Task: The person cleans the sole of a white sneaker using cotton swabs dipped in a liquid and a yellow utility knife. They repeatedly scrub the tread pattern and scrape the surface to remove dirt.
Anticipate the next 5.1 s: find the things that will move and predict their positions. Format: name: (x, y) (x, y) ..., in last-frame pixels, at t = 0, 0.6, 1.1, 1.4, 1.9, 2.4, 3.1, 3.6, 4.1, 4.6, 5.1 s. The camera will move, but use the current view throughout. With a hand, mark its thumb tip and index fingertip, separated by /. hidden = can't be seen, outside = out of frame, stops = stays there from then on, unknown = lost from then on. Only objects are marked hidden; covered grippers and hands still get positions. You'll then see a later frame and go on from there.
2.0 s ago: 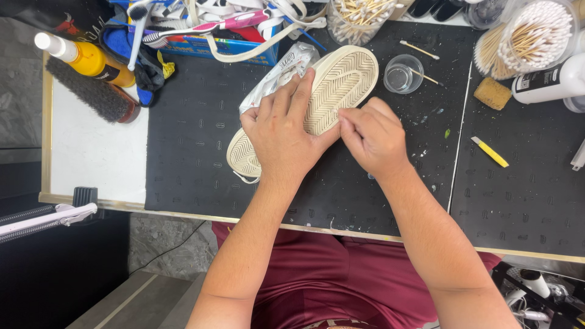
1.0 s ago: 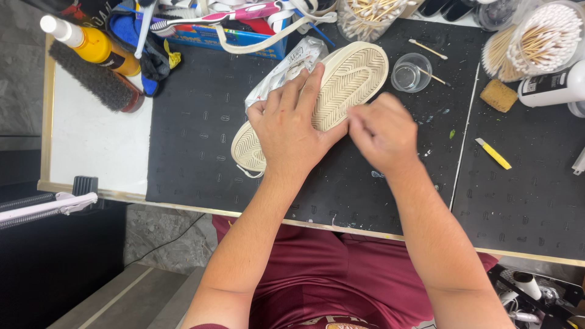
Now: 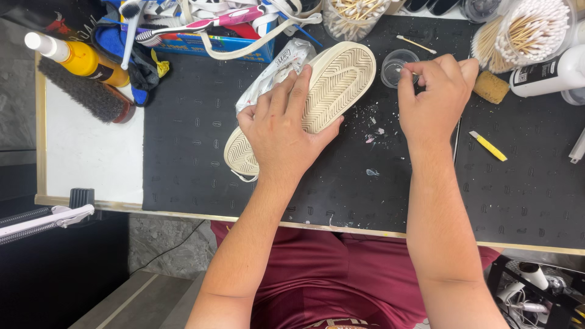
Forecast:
wooden cotton swab: (416, 75) (373, 108) (352, 121) (352, 119) (353, 121) (358, 110) (353, 125) (362, 110) (368, 104) (378, 93) (456, 71)
left hand: (341, 122)/(306, 66) (331, 131)/(302, 66) (330, 131)/(303, 68) (330, 130)/(303, 67) (332, 129)/(303, 67) (331, 132)/(304, 68) (331, 129)/(304, 68) (331, 130)/(304, 69) stops
right hand: (408, 79)/(407, 77) (365, 104)/(364, 99) (337, 118)/(339, 113) (337, 117)/(339, 112) (335, 118)/(337, 113) (342, 110)/(343, 106) (338, 120)/(341, 118) (343, 107)/(348, 106) (356, 97)/(361, 97) (368, 84)/(371, 82) (447, 73)/(445, 68)

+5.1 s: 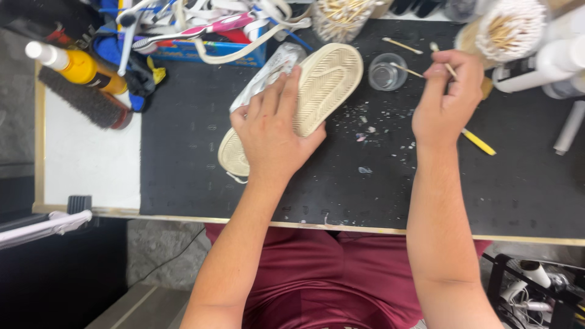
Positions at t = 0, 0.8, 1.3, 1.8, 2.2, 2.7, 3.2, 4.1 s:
white sneaker with cream sole: (292, 110) (308, 125) (302, 121) (308, 114) stops
wooden cotton swab: (447, 64) (425, 97) stops
yellow utility knife: (478, 142) (508, 130) (475, 134) (477, 147) (405, 146) (392, 141) (389, 126) (357, 119)
left hand: (322, 127)/(295, 67) (333, 152)/(319, 83) (330, 145)/(318, 79) (337, 133)/(319, 69) (338, 133)/(316, 68) (338, 133)/(313, 67) (339, 132)/(314, 68) (343, 125)/(311, 68)
right hand: (438, 66)/(436, 62) (492, 110)/(500, 102) (472, 138)/(480, 139) (471, 150)/(481, 140) (400, 150)/(403, 134) (386, 145)/(398, 121) (373, 131)/(382, 112) (347, 112)/(353, 114)

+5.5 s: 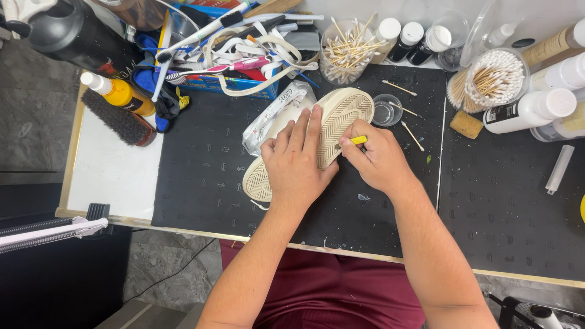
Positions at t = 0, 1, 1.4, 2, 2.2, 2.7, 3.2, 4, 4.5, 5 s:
yellow utility knife: (354, 141) (401, 138) (393, 141) (367, 149) (361, 156) (370, 155) (373, 146) (363, 153) (364, 158) (397, 139)
right hand: (343, 143)/(348, 144) (393, 135)/(395, 137) (384, 135)/(387, 133) (358, 141)/(358, 139) (350, 145)/(352, 144) (359, 148)/(361, 148) (363, 139)/(365, 140) (351, 143)/(358, 142) (351, 150)/(359, 150) (381, 140)/(385, 136)

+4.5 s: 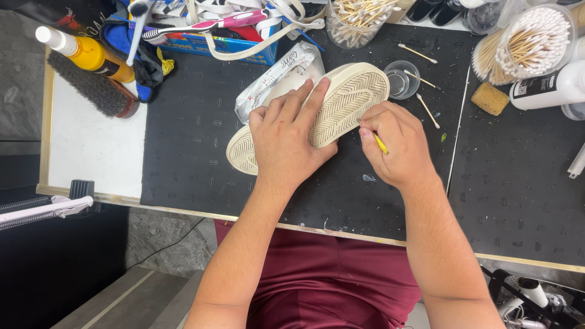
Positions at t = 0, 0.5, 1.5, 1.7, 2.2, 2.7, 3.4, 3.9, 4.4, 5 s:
yellow utility knife: (375, 137) (415, 116) (430, 101) (431, 100) (443, 95) (435, 99) (432, 102) (465, 131) (479, 142) hidden
left hand: (332, 146)/(325, 79) (334, 144)/(327, 80) (331, 154)/(336, 92) (331, 154)/(335, 92) (330, 158)/(336, 94) (331, 157)/(337, 92) (332, 157)/(336, 91) (336, 158)/(335, 93) (339, 161)/(320, 97) (335, 157)/(321, 105)
right hand: (360, 127)/(370, 127) (396, 116)/(401, 111) (426, 94)/(427, 92) (427, 95)/(429, 92) (433, 94)/(449, 91) (423, 97)/(441, 92) (426, 99)/(441, 89) (458, 124)/(472, 128) (465, 137)/(472, 135) (479, 100)/(482, 94)

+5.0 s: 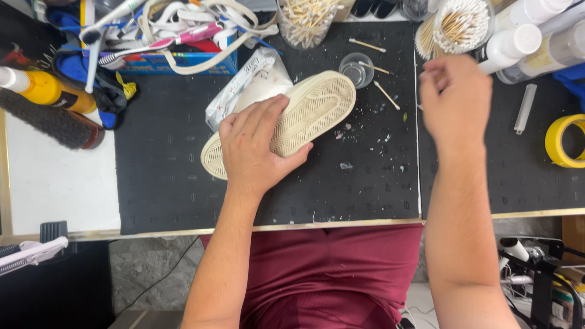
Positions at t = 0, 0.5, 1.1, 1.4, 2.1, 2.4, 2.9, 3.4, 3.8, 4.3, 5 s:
wooden cotton swab: (387, 95) (389, 81) (379, 43) (378, 44) hidden hidden hidden hidden hidden hidden hidden
wooden cotton swab: (376, 68) (376, 68) (382, 44) (379, 43) hidden hidden hidden hidden hidden hidden hidden
bunch of cotton swabs: hidden hidden hidden hidden hidden hidden hidden hidden (448, 24) (458, 24) (481, 16)
right hand: (427, 76)/(428, 69) (392, 88)/(399, 85) (383, 50)/(381, 34) (379, 50)/(383, 45) outside outside (463, 31)/(474, 14) (452, 31)/(458, 15) (450, 30)/(454, 19) (460, 30)/(459, 21) (497, 16)/(503, 10)

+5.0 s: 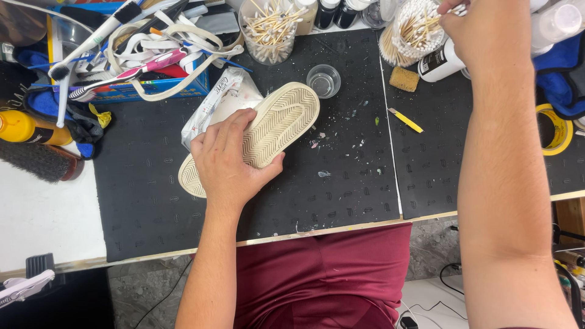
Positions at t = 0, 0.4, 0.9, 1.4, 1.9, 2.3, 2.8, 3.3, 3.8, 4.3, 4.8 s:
bunch of cotton swabs: (434, 20) (444, 12) (408, 59) (383, 81) (380, 80) (379, 81) (376, 80) (368, 77) (366, 75) (367, 75) (373, 79)
right hand: (446, 20)/(450, 14) (471, 26)/(482, 9) (430, 61)/(433, 48) (391, 86)/(394, 79) (409, 107)/(410, 92) (404, 99)/(406, 96) (387, 99)/(391, 65) (370, 88)/(372, 70) (363, 79)/(364, 66) (364, 85)/(366, 61) (396, 80)/(391, 71)

